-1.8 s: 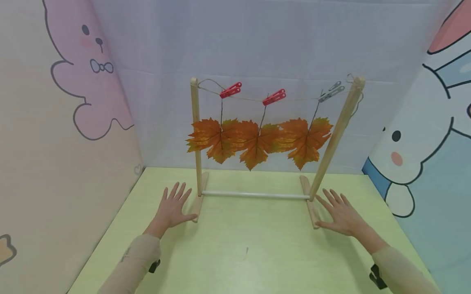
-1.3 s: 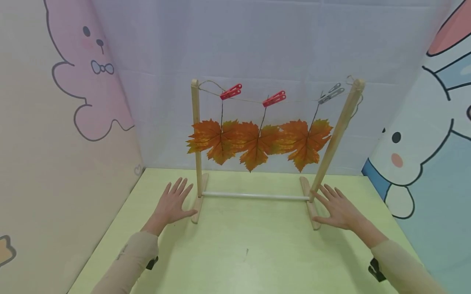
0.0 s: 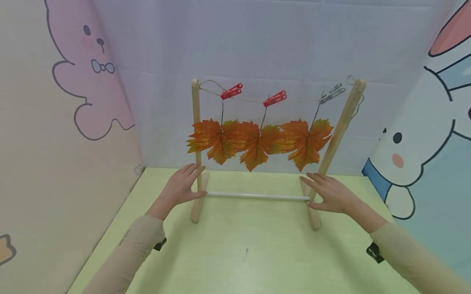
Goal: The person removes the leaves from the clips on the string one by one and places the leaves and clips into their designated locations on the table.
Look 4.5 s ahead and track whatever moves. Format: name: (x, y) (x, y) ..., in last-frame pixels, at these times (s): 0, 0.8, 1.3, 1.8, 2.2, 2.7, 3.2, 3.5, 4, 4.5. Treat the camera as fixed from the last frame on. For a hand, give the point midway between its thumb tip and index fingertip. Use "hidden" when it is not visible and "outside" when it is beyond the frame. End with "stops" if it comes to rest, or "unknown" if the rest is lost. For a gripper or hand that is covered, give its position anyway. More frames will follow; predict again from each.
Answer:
left hand: (204, 180) (212, 167) (215, 159) (217, 144) (219, 130) (219, 119) (221, 112) stops
right hand: (303, 191) (300, 180) (300, 170) (299, 166) (299, 164) (294, 151) (282, 125) (268, 112) (256, 96) (243, 88)

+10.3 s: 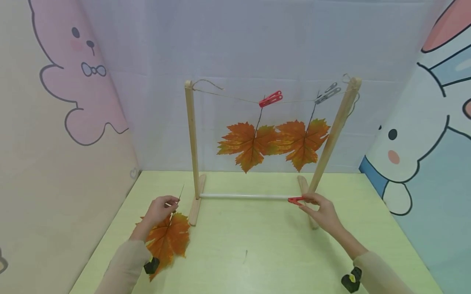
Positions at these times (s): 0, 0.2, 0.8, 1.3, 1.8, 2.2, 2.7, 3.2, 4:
orange maple leaf: (166, 237) (165, 237) (164, 240) (162, 242) (159, 246) (157, 247) stops
red clothespin: (297, 201) (296, 205) (297, 210) (299, 213) (297, 216) stops
left hand: (177, 203) (177, 206) (176, 211) (174, 212) (173, 219) stops
right hand: (300, 202) (298, 206) (301, 211) (302, 214) (299, 217) (299, 220) stops

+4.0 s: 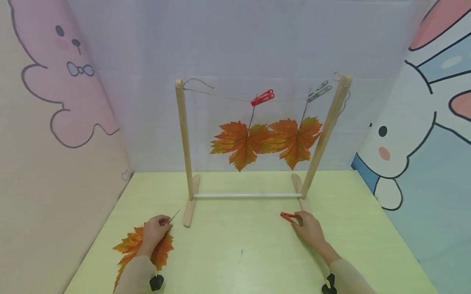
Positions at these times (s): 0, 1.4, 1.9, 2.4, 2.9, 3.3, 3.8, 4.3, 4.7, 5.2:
orange maple leaf: (147, 248) (137, 246) stops
left hand: (170, 223) (195, 177) (200, 167) (207, 156) (218, 144) (232, 129) (247, 121) (252, 118) stops
right hand: (292, 219) (291, 213) (291, 193) (289, 174) (287, 162) (281, 152) (277, 138) (276, 108) (268, 99) (266, 94)

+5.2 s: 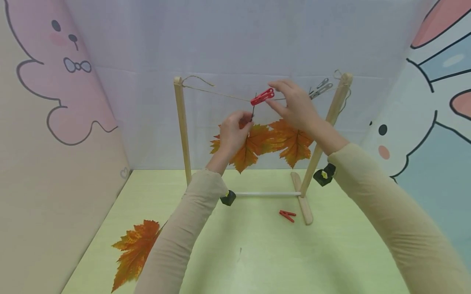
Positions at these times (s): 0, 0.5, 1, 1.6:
right hand: (266, 92) (261, 94) (260, 97) (259, 99)

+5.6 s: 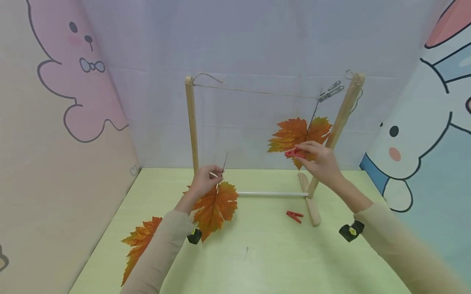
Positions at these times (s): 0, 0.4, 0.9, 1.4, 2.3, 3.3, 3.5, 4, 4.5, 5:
orange maple leaf: (215, 206) (211, 216) (206, 227) (203, 236) (206, 244) stops
red clothespin: (295, 153) (296, 168) (303, 184) (303, 197) (301, 210) (299, 225) (299, 227) (299, 231) stops
left hand: (222, 176) (218, 185) (215, 196) (212, 205) (211, 214) stops
right hand: (294, 154) (296, 168) (301, 184) (301, 198) (300, 210) (298, 226) (297, 226) (298, 233) stops

